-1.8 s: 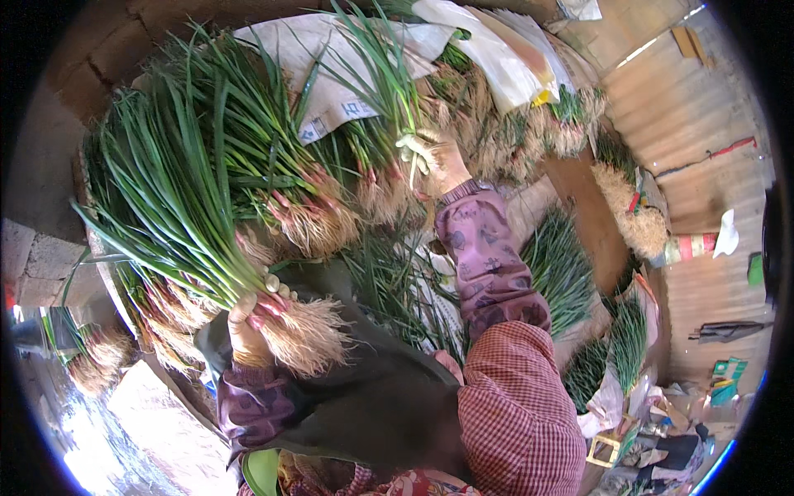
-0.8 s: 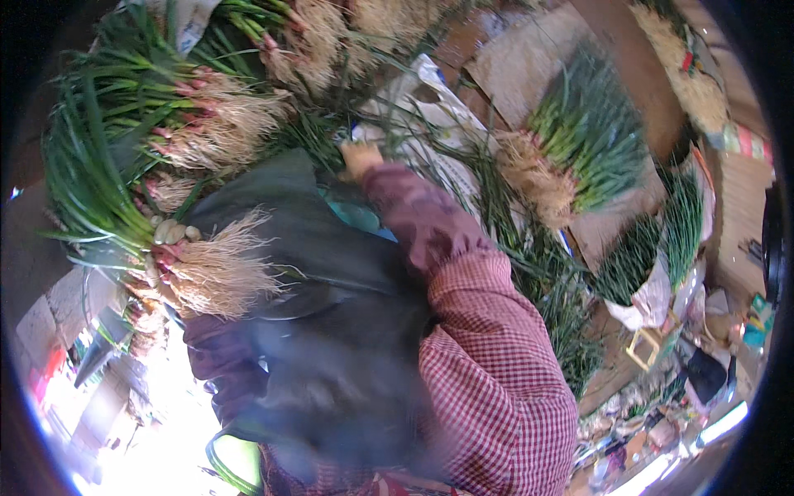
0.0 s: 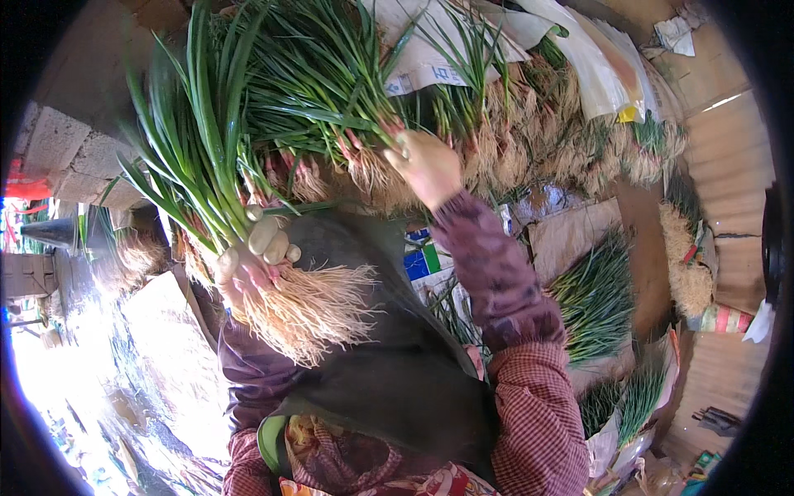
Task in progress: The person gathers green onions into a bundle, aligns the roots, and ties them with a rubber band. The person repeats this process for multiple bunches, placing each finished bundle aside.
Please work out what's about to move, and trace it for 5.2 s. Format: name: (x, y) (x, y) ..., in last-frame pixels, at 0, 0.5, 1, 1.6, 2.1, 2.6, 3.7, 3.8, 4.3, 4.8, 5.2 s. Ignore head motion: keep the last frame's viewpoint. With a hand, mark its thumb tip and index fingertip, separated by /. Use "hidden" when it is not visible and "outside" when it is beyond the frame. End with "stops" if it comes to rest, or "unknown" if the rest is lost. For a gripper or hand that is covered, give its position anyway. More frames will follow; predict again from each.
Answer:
thick bunch of green onions: (230, 223) (252, 235) (238, 270) (243, 263) (233, 258) (211, 329) (146, 432) (151, 422) (144, 422) (197, 413) (185, 414)
left hand: (223, 262)/(250, 214) (305, 263)/(326, 235) (277, 291)/(303, 264) (274, 280)/(300, 257) (266, 280)/(304, 235) (265, 302)/(289, 275) (152, 428)/(150, 420) (161, 425)/(157, 415) (150, 416)/(146, 404) (210, 404)/(212, 399) (196, 414)/(194, 402)
right hand: (392, 159)/(403, 150) (332, 195)/(330, 207) (343, 194)/(339, 200) (302, 220)/(310, 228) (434, 260)/(432, 236) (298, 340)/(286, 326) (205, 284)/(212, 289) (191, 294)/(195, 297) (175, 401)/(180, 403) (206, 270)/(218, 275) (183, 289)/(190, 292)

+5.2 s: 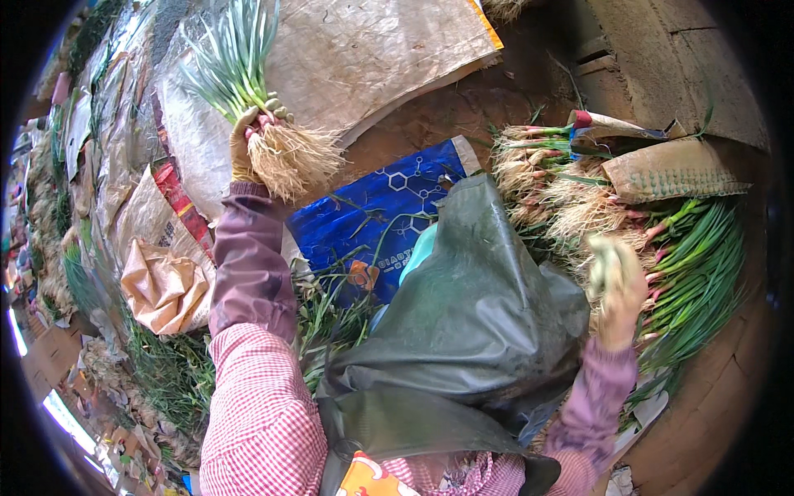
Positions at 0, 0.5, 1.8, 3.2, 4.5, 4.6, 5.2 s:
thick bunch of green onions: (252, 99) (260, 74) (289, 122) (578, 440) stops
bunch of green onions: hidden hidden hidden hidden (648, 362) (653, 374) (624, 382)
small handful of green onions: hidden hidden hidden (689, 327) (682, 387) stops
left hand: (253, 108)/(275, 95) (262, 71)/(289, 61) (332, 153)/(327, 147) (678, 321)/(672, 313) (602, 401)/(608, 406) (607, 394)/(616, 399) (609, 404)/(597, 408)
right hand: (608, 247)/(593, 241) (353, 171)/(351, 177) (506, 391)/(507, 389) (637, 369)/(631, 366) (636, 364)/(634, 365) (649, 384)/(645, 381) (603, 383)/(602, 382)

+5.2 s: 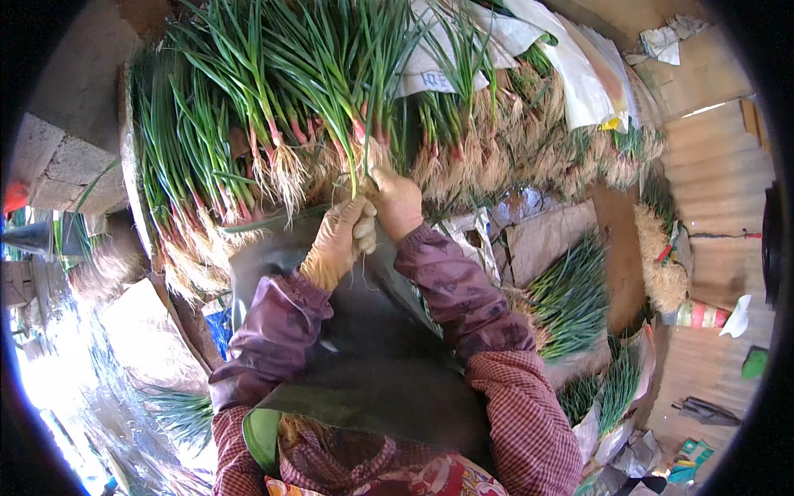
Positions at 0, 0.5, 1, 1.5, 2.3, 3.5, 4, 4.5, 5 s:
bunch of green onions: (350, 161) (342, 166) (333, 226) (327, 202) (367, 194) (339, 169) (333, 177) (336, 195) (366, 204)
left hand: (361, 196)/(371, 215) (366, 226)/(378, 250) (387, 242)/(402, 252) (383, 197)/(388, 181) (364, 210)/(373, 234) (341, 188)/(352, 206) (333, 190)/(362, 193) (364, 214)/(379, 219) (388, 228)/(391, 245)
right hand: (369, 185)/(374, 182) (360, 210)/(345, 205) (412, 208)/(415, 201) (403, 139)/(400, 145) (375, 216)/(369, 208) (406, 136)/(399, 143) (422, 276)/(426, 273) (394, 227)/(401, 228) (391, 200)/(395, 197)

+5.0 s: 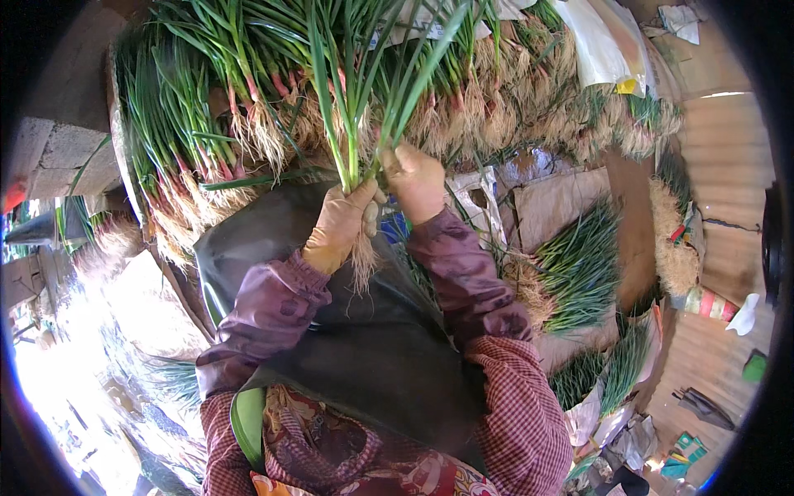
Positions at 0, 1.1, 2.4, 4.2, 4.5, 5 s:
bunch of green onions: (351, 155) (326, 164) (212, 155) (190, 187) (199, 184) (197, 187)
left hand: (375, 181)/(379, 199) (331, 205)/(340, 231) (257, 165)/(277, 162) (205, 200)/(220, 216) (215, 208)/(224, 218) (216, 204)/(230, 217)
right hand: (379, 150)/(385, 147) (345, 204)/(329, 203) (278, 122)/(300, 128) (305, 116)/(305, 119) (245, 137)/(237, 162) (264, 128)/(280, 131)

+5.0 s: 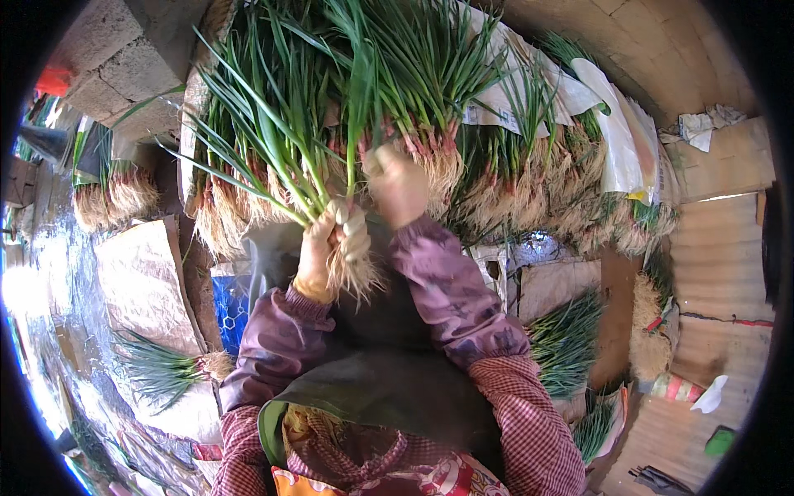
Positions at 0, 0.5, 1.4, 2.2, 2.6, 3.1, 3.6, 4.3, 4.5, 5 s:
bunch of green onions: (316, 184) (329, 195) (344, 180) (333, 191) (328, 178) (328, 176) (316, 173) (361, 158) (332, 172) (364, 162)
left hand: (332, 208)/(340, 225) (350, 213)/(364, 226) (384, 199)/(388, 199) (355, 228)/(378, 238) (369, 210)/(389, 208) (363, 202)/(375, 211) (355, 203)/(366, 186) (395, 179)/(401, 188) (373, 202)/(383, 211) (410, 208)/(413, 211)
right hand: (369, 155)/(380, 164) (371, 178)/(352, 186) (384, 174)/(391, 176) (415, 174)/(416, 182) (407, 130)/(419, 130) (366, 165)/(347, 161) (427, 171)/(438, 179) (405, 162)/(407, 170) (411, 151)/(415, 145) (418, 185)/(415, 175)

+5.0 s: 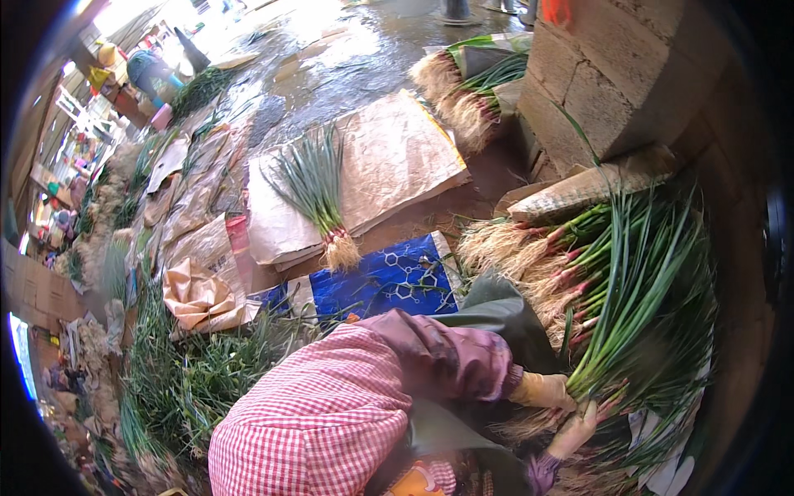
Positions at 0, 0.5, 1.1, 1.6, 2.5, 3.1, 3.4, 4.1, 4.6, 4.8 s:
left hand: (572, 408)/(570, 412) (583, 406)/(577, 412) (588, 376)/(593, 381) (571, 405)/(570, 407) (576, 392)/(575, 397) (593, 376)/(580, 383) (574, 396)/(576, 404) (576, 398)/(577, 402) (573, 401)/(581, 405) (562, 394)/(564, 394)
right hand: (584, 403)/(588, 396) (574, 387)/(580, 383) (523, 437)/(529, 434) (602, 410)/(586, 398) (598, 419)/(592, 405) (512, 427)/(515, 430) (619, 385)/(623, 390) (565, 409)/(565, 407) (617, 377)/(614, 384) (584, 387)/(588, 387)

